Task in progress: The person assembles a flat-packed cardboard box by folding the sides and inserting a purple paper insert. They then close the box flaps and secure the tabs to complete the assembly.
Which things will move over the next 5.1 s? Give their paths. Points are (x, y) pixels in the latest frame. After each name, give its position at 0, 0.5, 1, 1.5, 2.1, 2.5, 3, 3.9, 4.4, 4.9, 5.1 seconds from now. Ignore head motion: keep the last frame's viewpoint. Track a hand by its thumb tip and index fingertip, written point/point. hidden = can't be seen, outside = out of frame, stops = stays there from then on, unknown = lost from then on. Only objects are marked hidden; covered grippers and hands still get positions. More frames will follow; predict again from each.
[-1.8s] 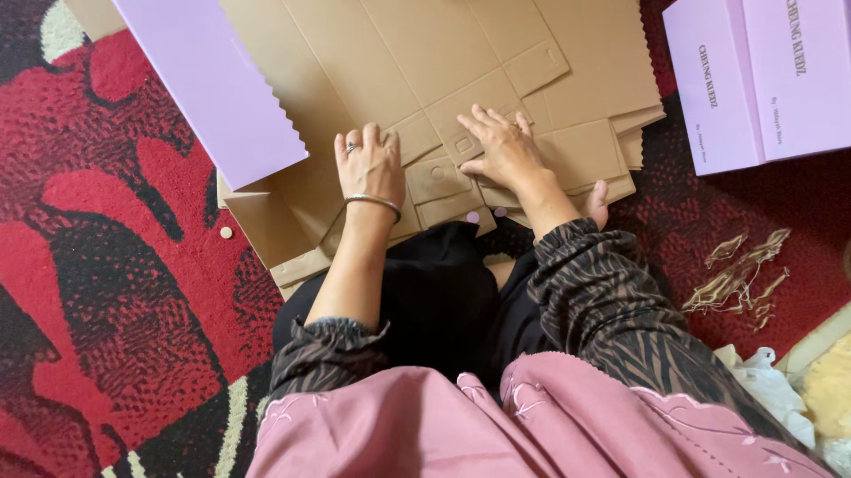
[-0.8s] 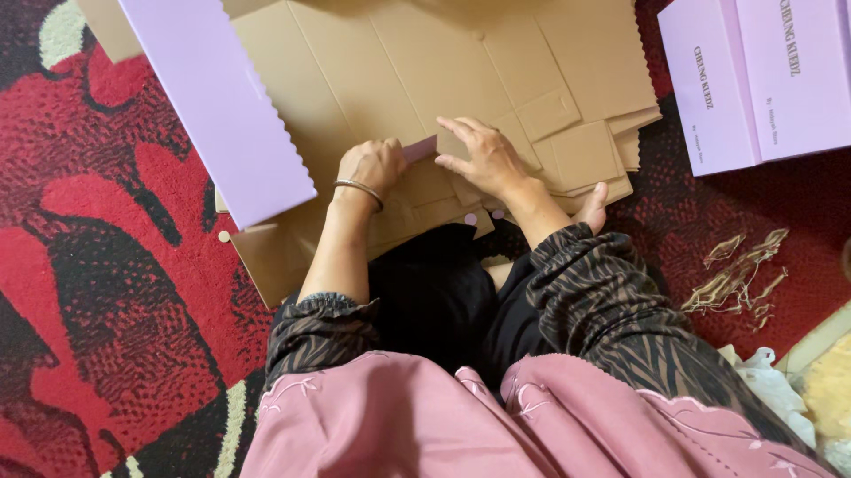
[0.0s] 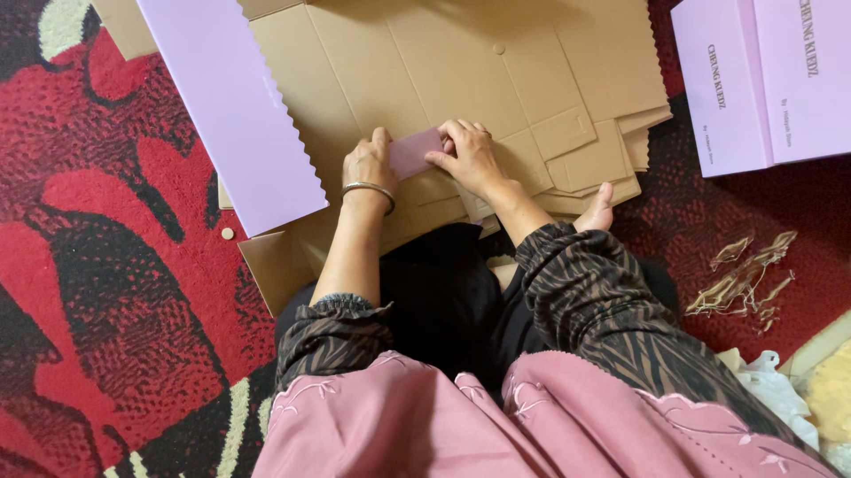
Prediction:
brown and purple cardboard box blank: (372, 86) (375, 88) (375, 86) (372, 84) (355, 83) stops
left hand: (388, 170)/(383, 142) (403, 175)/(380, 140) (394, 180)/(376, 134) (383, 174)/(374, 133) (432, 181)/(447, 167) (433, 200)/(441, 158) (427, 161)/(399, 135) (426, 179)/(404, 131) (424, 178)/(401, 124) (433, 177)/(400, 122) (437, 175)/(400, 120)
right hand: (429, 158)/(442, 141) (427, 159)/(444, 116) (437, 161)/(439, 113) (489, 219)/(467, 136) (477, 211)/(454, 141) (479, 198)/(459, 156) (467, 165)/(488, 81) (461, 176)/(483, 106) (477, 168)/(483, 105) (461, 178)/(487, 106) (460, 178)/(483, 104)

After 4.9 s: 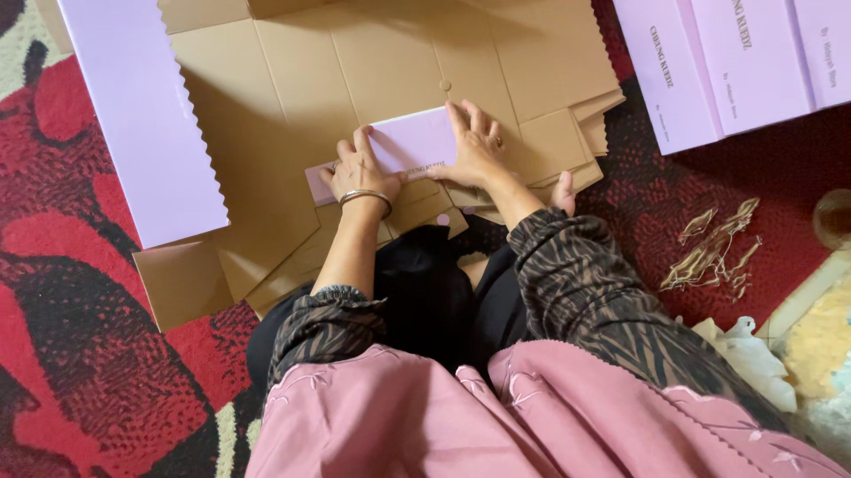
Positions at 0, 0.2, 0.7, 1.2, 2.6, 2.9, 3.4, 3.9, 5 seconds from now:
brown and purple cardboard box blank: (316, 90) (317, 89) (318, 91) (319, 92) (314, 90) (314, 91) (314, 91) (309, 104) (305, 104)
left hand: (406, 180)/(366, 130) (409, 178)/(365, 127) (402, 181)/(361, 126) (375, 183)/(357, 128) (432, 195)/(420, 160) (437, 215)/(422, 169) (427, 199)/(420, 162) (422, 206)/(421, 163) (436, 203)/(439, 160)
right hand: (434, 178)/(451, 104) (432, 179)/(447, 103) (425, 177)/(458, 97) (462, 170)/(470, 96) (470, 194)/(461, 118) (499, 196)/(464, 134) (483, 142)/(487, 129) (471, 129)/(480, 112) (462, 133)/(490, 108)

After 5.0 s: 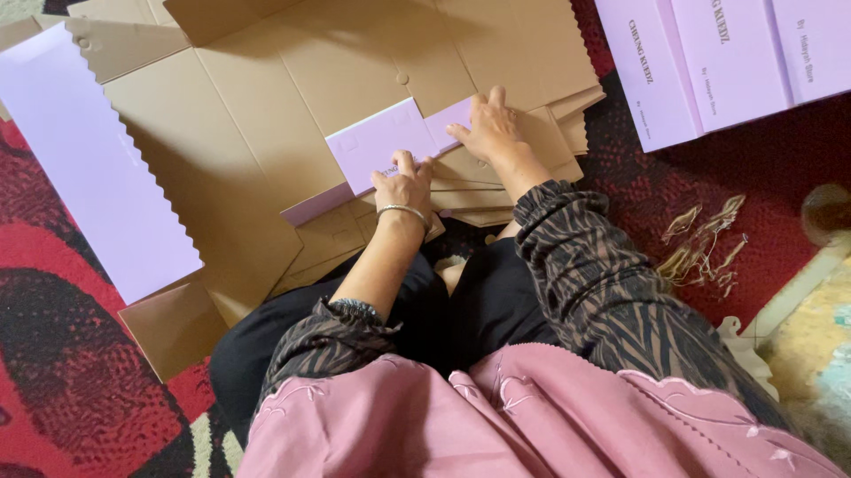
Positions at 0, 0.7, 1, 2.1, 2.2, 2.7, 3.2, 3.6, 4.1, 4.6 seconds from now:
brown and purple cardboard box blank: (286, 106) (286, 108) (284, 113) (217, 74) (219, 73) (330, 69) (379, 84) (379, 88) (370, 78) (371, 78)
left hand: (422, 203)/(424, 160) (438, 211)/(439, 150) (433, 208)/(442, 148) (314, 210)/(320, 208) (306, 217)/(317, 212) (283, 203)/(290, 200) (319, 191)/(283, 151) (295, 172)/(293, 168) (261, 181)/(248, 184) (263, 179)/(227, 175)
right hand: (448, 132)/(476, 106) (465, 139)/(477, 117) (474, 134)/(482, 111) (383, 214)/(360, 191) (403, 180)/(358, 152) (419, 148)/(397, 124) (420, 222)/(384, 175) (427, 211)/(383, 175) (415, 175)/(385, 168) (398, 161)/(406, 154)

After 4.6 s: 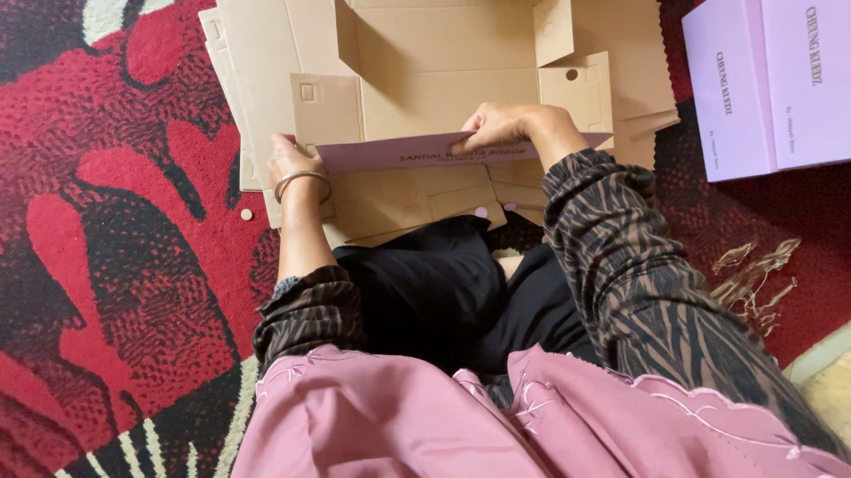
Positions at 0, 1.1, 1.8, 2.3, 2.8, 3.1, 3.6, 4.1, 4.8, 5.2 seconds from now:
brown and purple cardboard box blank: (445, 73) (441, 78) (438, 70) (435, 73) (436, 59) (429, 54) (419, 62) (418, 60) stops
left hand: (323, 153)/(291, 143) (443, 214)/(444, 155) (446, 204)/(443, 149) (398, 155)/(373, 118) (398, 157)/(368, 103) (360, 128)/(351, 74) (487, 202)/(459, 183) (475, 172)/(445, 172) (439, 178)/(422, 189) (425, 179)/(411, 191)
right hand: (457, 155)/(464, 150) (436, 146)/(461, 103) (451, 154)/(487, 105) (463, 163)/(505, 113) (559, 112)/(609, 79) (558, 131)/(561, 126) (511, 159)/(526, 158) (530, 127)/(533, 105) (545, 120)/(532, 103) (550, 111)/(535, 88)

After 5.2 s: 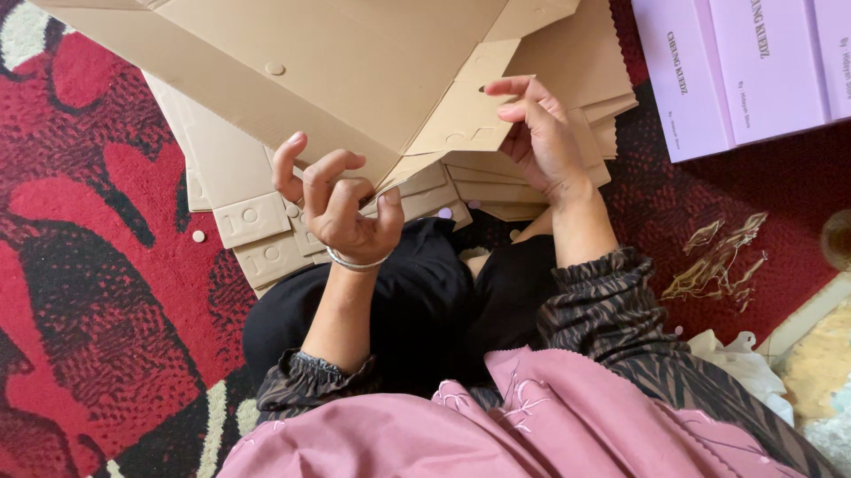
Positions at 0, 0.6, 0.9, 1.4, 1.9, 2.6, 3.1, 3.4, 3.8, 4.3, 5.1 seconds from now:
brown and purple cardboard box blank: (359, 56) (363, 53) (381, 45) (419, 55) (453, 53) (449, 61) (446, 65) stops
left hand: (383, 184)/(370, 197) (411, 159)/(386, 175) (356, 141)/(347, 165) (374, 153)/(377, 134) (418, 155)/(411, 144) (426, 157)/(424, 154) (406, 170)/(414, 176) (404, 176)/(412, 178) (406, 173)/(411, 177) (404, 148)/(404, 162) (400, 145)/(406, 159)
right hand: (506, 104)/(489, 81) (466, 124)/(487, 110) (472, 132)/(489, 117) (429, 173)/(430, 159) (455, 154)/(453, 149) (450, 171)/(444, 162) (454, 179)/(442, 168) (457, 195)/(444, 170) (437, 180)/(436, 175) (429, 172)/(425, 167) (423, 168)/(427, 169)

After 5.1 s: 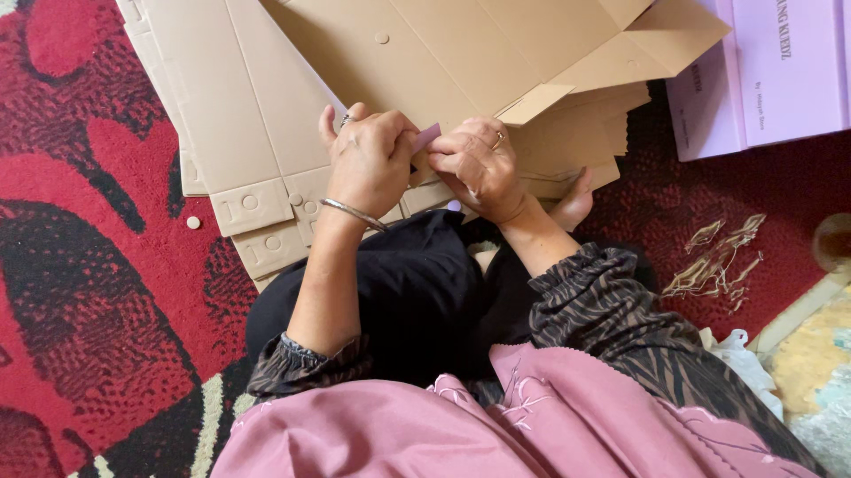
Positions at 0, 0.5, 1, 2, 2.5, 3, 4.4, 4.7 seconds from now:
brown and purple cardboard box blank: (455, 50) (455, 50) (455, 50) (451, 55) (449, 52) (435, 45) (417, 51) (408, 49)
left hand: (408, 132)/(413, 147) (404, 132)/(412, 141) (407, 131)/(413, 140) (410, 151)/(412, 157) (410, 136)/(420, 138) (411, 140)/(422, 128) (395, 127)/(401, 126) (398, 122)/(391, 125)
right hand: (431, 158)/(436, 159) (429, 159)/(435, 164) (427, 153)/(435, 163) (420, 163)/(427, 175) (427, 152)/(432, 161) (437, 141)/(438, 125) (413, 151)/(438, 140) (402, 153)/(420, 141)

